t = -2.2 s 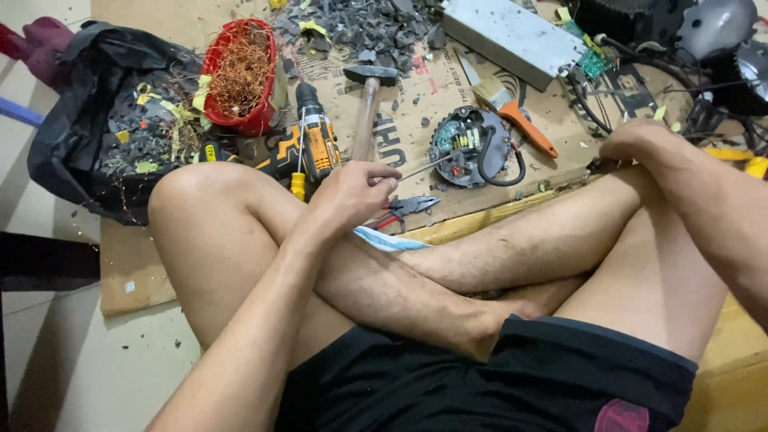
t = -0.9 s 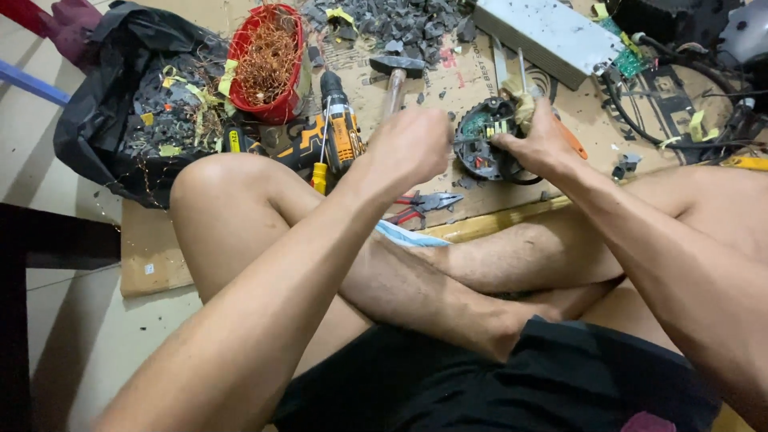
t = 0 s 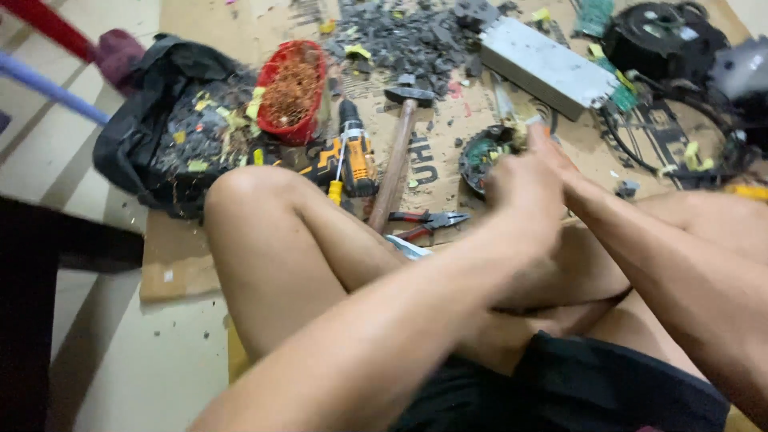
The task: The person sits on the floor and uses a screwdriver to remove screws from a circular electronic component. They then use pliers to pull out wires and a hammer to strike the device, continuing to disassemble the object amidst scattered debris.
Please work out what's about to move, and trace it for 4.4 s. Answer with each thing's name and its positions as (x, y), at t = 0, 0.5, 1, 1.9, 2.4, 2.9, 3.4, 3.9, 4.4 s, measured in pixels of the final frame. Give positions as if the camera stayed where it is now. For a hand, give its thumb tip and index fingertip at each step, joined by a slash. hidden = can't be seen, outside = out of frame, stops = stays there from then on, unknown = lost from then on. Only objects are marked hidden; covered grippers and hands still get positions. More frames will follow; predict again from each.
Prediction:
chisel tool with tape-wrapped handle: (518, 139) (493, 135) (463, 164) (457, 175) (454, 180) (450, 163) (474, 165) hidden hidden
left hand: (539, 194)/(527, 193) (455, 130)/(443, 143) (462, 166)/(454, 177) (493, 170)/(488, 181) (457, 159)/(456, 172) (464, 141)/(453, 148) (463, 174)/(461, 174) (458, 165)/(463, 167) (472, 159)/(464, 164)
right hand: (508, 155)/(523, 142) (466, 148)/(487, 153) (487, 160)/(512, 138) (502, 158)/(526, 139) (491, 159)/(520, 139) (490, 161)/(516, 138) stops

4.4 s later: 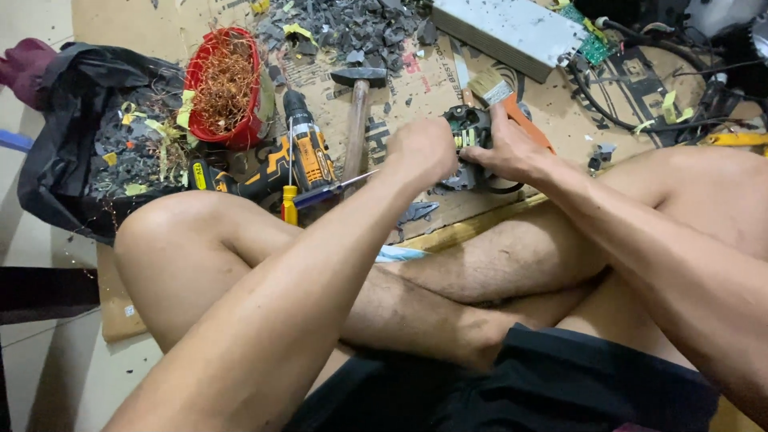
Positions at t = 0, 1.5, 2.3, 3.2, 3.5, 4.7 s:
round motor housing with circuit board: (468, 145) (466, 147) (465, 153) (467, 152) (464, 156) (471, 163)
chisel tool with tape-wrapped handle: hidden (447, 149) hidden hidden (418, 186) (410, 186)
left hand: (439, 152)/(433, 158) (432, 162)/(430, 163) (438, 150)/(433, 163) (444, 176)/(448, 181) (421, 196)/(420, 191) (312, 83)/(305, 89)
right hand: (460, 150)/(484, 120) (465, 155)/(491, 125) (465, 153)/(493, 125) (470, 155)/(499, 136) (464, 160)/(497, 134) (467, 142)/(493, 119)

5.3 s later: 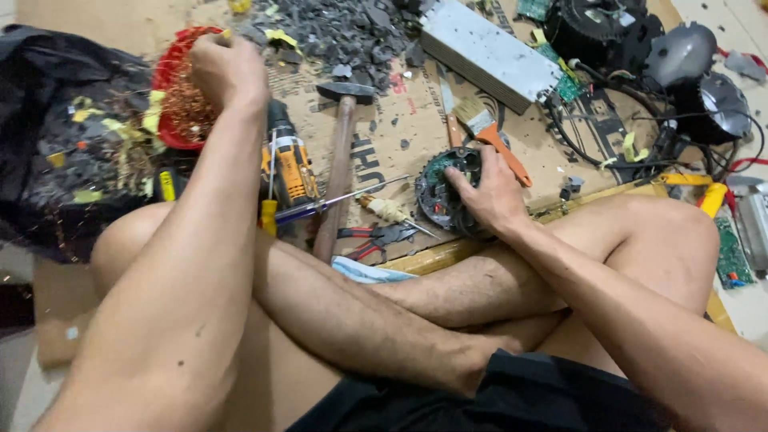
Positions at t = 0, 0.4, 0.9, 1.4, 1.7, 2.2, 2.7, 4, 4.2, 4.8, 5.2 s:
round motor housing with circuit board: (452, 190) (456, 186) (453, 188) (458, 184) (469, 179) (464, 178) (464, 183) (473, 180) (468, 182) (466, 184) (452, 191)
chisel tool with tape-wrapped handle: (391, 211) (391, 211) (402, 217) (428, 190) (433, 187) (440, 183) (448, 179) hidden hidden hidden hidden
left hand: (231, 36)/(243, 48) (369, 180)/(362, 184) (387, 222)/(392, 210) (425, 192)/(419, 204) (445, 184)/(439, 194) (444, 180)/(442, 182) (438, 183)/(439, 187) (459, 174)/(454, 178) (454, 176)/(448, 175) (454, 189)/(452, 196) (429, 213)/(428, 208)
right hand: (451, 171)/(480, 148) (460, 190)/(477, 151) (461, 188)/(476, 154) (460, 185)/(477, 157) (465, 182)/(483, 156) (464, 180)/(484, 151) (463, 186)/(473, 145) (466, 184)/(485, 149) (466, 184)/(481, 149) (465, 178)/(479, 163) (451, 172)/(466, 172)

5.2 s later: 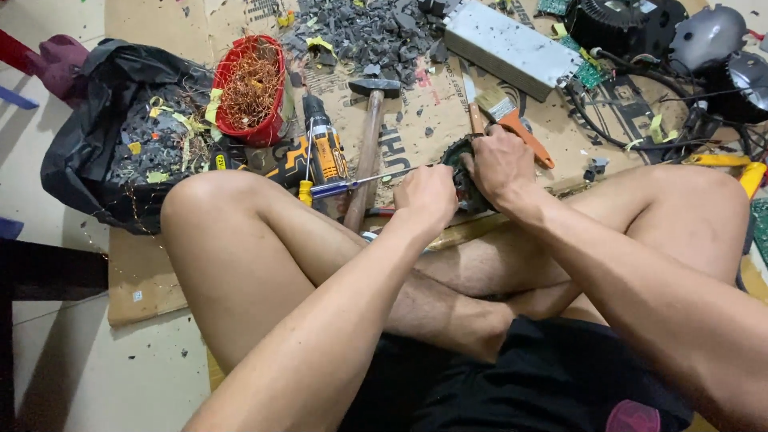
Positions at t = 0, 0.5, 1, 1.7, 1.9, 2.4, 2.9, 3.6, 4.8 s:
round motor housing with circuit board: (468, 174) (463, 176) (478, 171) (483, 170) (487, 169) (483, 166) (486, 164) (494, 171) (463, 192)
left hand: (445, 190)/(445, 188) (445, 203)/(443, 200) (443, 183)/(446, 189) (456, 172)/(458, 180) (463, 169)/(464, 177) (461, 164)/(463, 169) (464, 167)/(462, 170) (473, 159)/(460, 168) (379, 167)/(364, 152)
right hand: (467, 155)/(481, 156) (478, 150)/(489, 152) (490, 156)/(504, 144) (489, 158)/(504, 151) (493, 159)/(508, 155) (490, 158)/(506, 150) (487, 159)/(493, 141) (499, 155)/(511, 125) (482, 154)/(499, 156)

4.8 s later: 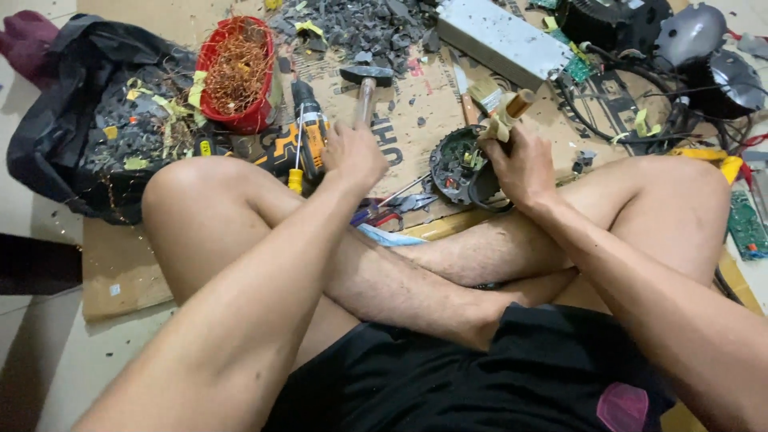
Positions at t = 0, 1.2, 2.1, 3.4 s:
chisel tool with tape-wrapped handle: (504, 121) (479, 124) (482, 123) (521, 107)
wooden-handled hammer: (362, 115) (415, 138) (422, 159) (436, 135)
left hand: (372, 152)/(357, 137) (423, 176)/(413, 181) (422, 188)/(417, 205) (431, 161)/(429, 173)
right hand: (476, 141)/(492, 144) (465, 153)/(478, 149) (463, 150)/(482, 147) (494, 133)/(518, 137)

